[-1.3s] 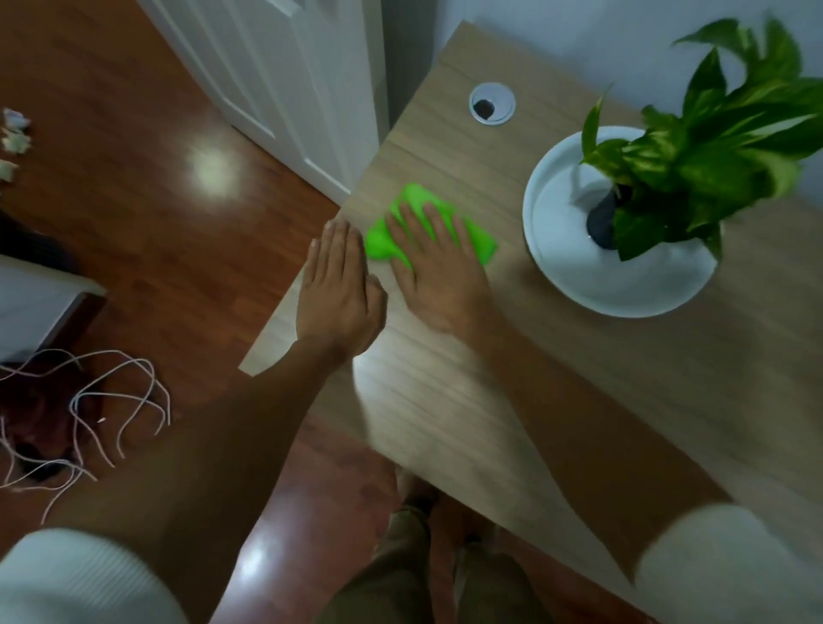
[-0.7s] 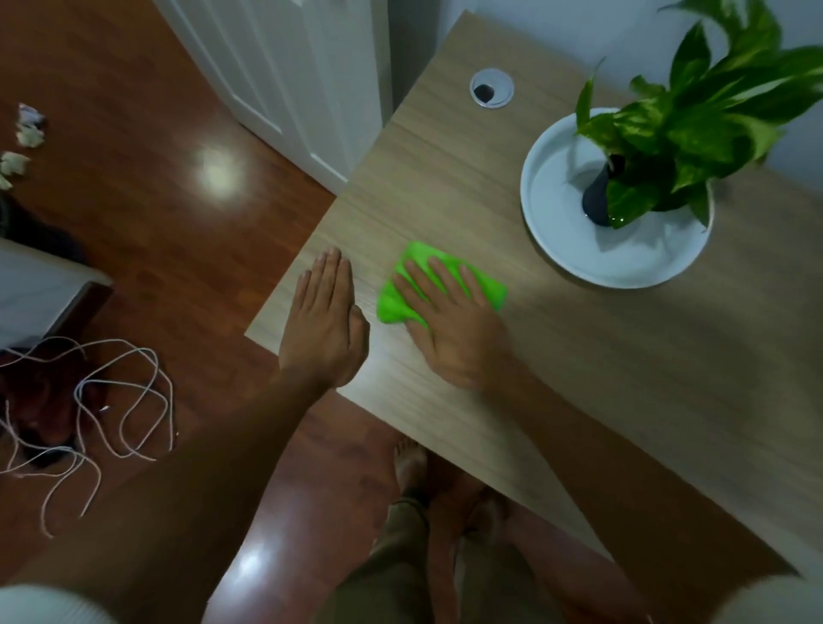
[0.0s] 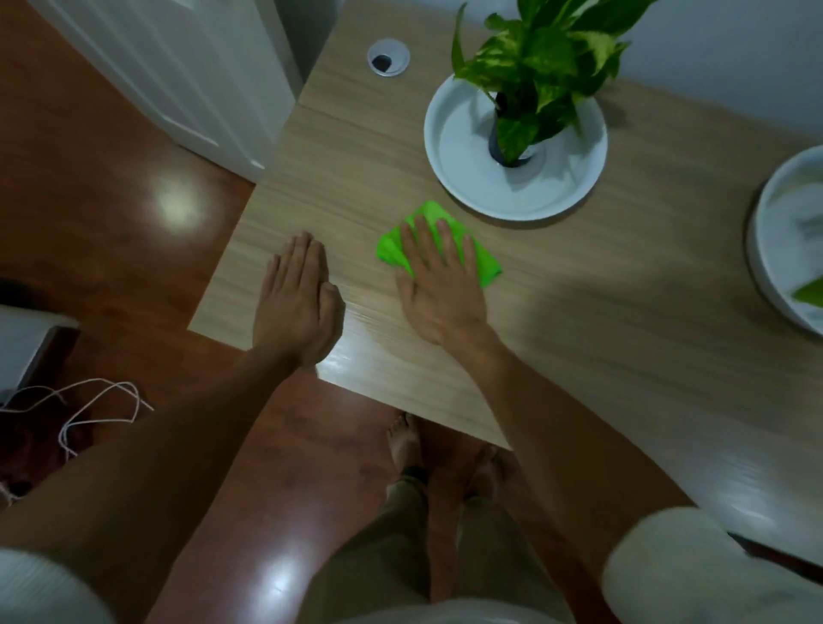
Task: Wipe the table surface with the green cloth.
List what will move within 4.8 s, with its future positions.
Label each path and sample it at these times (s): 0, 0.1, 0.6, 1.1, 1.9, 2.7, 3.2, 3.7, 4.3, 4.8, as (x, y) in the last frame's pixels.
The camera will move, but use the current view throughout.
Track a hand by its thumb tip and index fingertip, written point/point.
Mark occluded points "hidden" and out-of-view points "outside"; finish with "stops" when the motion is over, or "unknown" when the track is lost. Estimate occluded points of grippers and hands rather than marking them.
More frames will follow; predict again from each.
green cloth: (437, 250) (432, 299) (584, 322) (696, 249) (740, 292) outside outside (667, 398) (679, 460) (579, 436)
left hand: (324, 286)/(311, 244) (349, 287)/(338, 245) (469, 305)/(467, 263) (553, 304)/(547, 256) (645, 322)/(631, 273) (736, 390)/(735, 339) (687, 386)/(676, 334) (568, 373)/(557, 321) (545, 382)/(544, 332) (508, 377)/(503, 323)
right hand: (401, 269)/(405, 224) (407, 329)/(397, 284) (550, 345)/(544, 300) (649, 259)/(656, 220) (684, 304)/(696, 266) outside outside (613, 417)/(617, 367) (635, 474)/(629, 424) (537, 459)/(523, 407)

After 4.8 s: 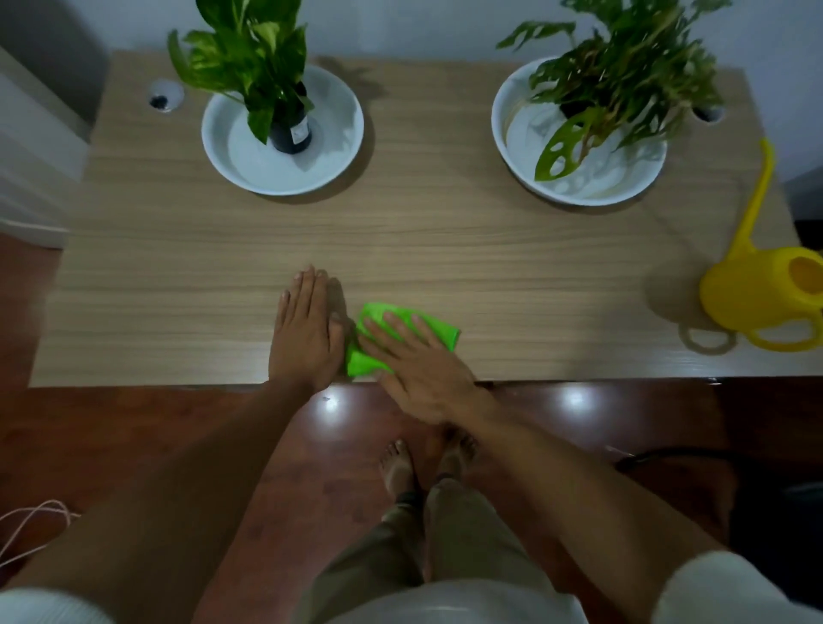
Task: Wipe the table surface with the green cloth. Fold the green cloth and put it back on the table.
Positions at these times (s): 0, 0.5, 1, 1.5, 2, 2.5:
green cloth: (400, 342) (535, 299) (601, 294) (613, 303) stops
left hand: (330, 318)/(318, 277) (482, 274)/(494, 280) (557, 266)/(560, 267) (577, 275)/(563, 277) (529, 281)/(515, 283) (394, 288)/(375, 255)
right hand: (378, 376)/(362, 341) (556, 258)/(511, 268) (629, 276)/(613, 284) (636, 287)/(643, 301) (625, 272)/(630, 271) (506, 272)/(507, 258)

